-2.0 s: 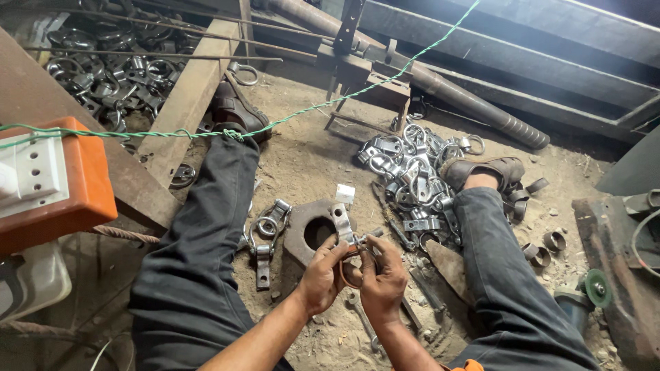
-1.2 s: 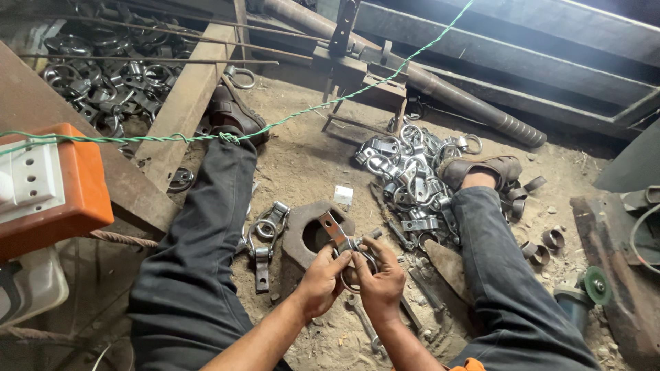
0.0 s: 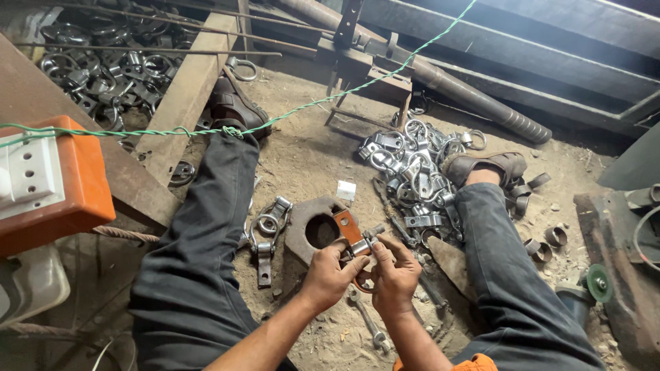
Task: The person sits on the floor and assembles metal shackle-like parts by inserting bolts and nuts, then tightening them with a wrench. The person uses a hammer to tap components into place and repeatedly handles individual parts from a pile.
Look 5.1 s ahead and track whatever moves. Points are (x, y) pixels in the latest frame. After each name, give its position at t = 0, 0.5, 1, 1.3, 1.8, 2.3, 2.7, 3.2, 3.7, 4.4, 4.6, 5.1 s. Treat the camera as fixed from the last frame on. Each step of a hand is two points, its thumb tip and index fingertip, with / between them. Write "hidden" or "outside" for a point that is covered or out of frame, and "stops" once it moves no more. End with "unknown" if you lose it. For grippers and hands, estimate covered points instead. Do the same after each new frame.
steel shackle with strap and bolt: (359, 247) (355, 247) (356, 256) (346, 253) (345, 234) (344, 240) (345, 242) (354, 249) (371, 269) stops
small steel nut: hidden hidden hidden hidden (358, 272) (362, 273) (363, 265) (365, 251) (382, 269) stops
left hand: (366, 257)/(363, 255) (365, 257)/(361, 251) (347, 247)/(366, 246) (347, 251)/(349, 245) (357, 248)/(341, 230) (341, 232)/(350, 240) (340, 232)/(351, 242) (350, 239)/(361, 252) (365, 258)/(372, 269) (366, 256)/(371, 258) stops
right hand: (379, 246)/(377, 238) (376, 246)/(370, 245) (361, 251)/(352, 253) (350, 258)/(334, 262) (377, 262)/(378, 255) (360, 276)/(361, 271) (367, 258)/(370, 256) (367, 258)/(368, 250) (386, 274)/(387, 267) (387, 270)/(385, 265) (390, 271)/(388, 262) (387, 270)/(389, 269)

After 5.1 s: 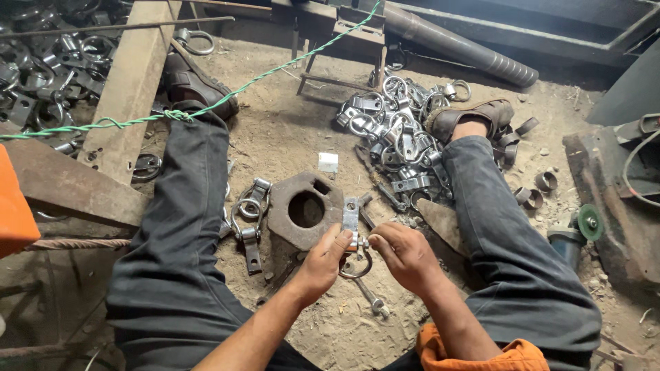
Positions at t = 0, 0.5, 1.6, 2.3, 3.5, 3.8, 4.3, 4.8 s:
steel shackle with strap and bolt: (353, 239) (353, 240) (351, 241) (340, 254) (332, 253) (327, 251) (323, 250) (326, 263)
small steel nut: (365, 243) (365, 243) (366, 236) (353, 241) (340, 231) (334, 229) (332, 230) (345, 246)
open-ended steel wrench: (366, 291) (366, 291) (366, 291) (366, 291) (365, 290) (363, 288) (375, 252) (376, 252)
left hand: (346, 231)/(354, 230) (345, 231)/(357, 236) (361, 250)/(354, 227) (346, 232)/(335, 255) (326, 216)/(336, 236) (319, 213)/(332, 233) (318, 210)/(333, 230) (335, 221)/(348, 243)
right hand: (368, 241)/(370, 239) (368, 243)/(369, 238) (369, 242)/(371, 235) (355, 247)/(360, 246) (360, 285)/(365, 279) (358, 288)/(359, 283) (370, 250)/(364, 229) (376, 254)/(367, 245)

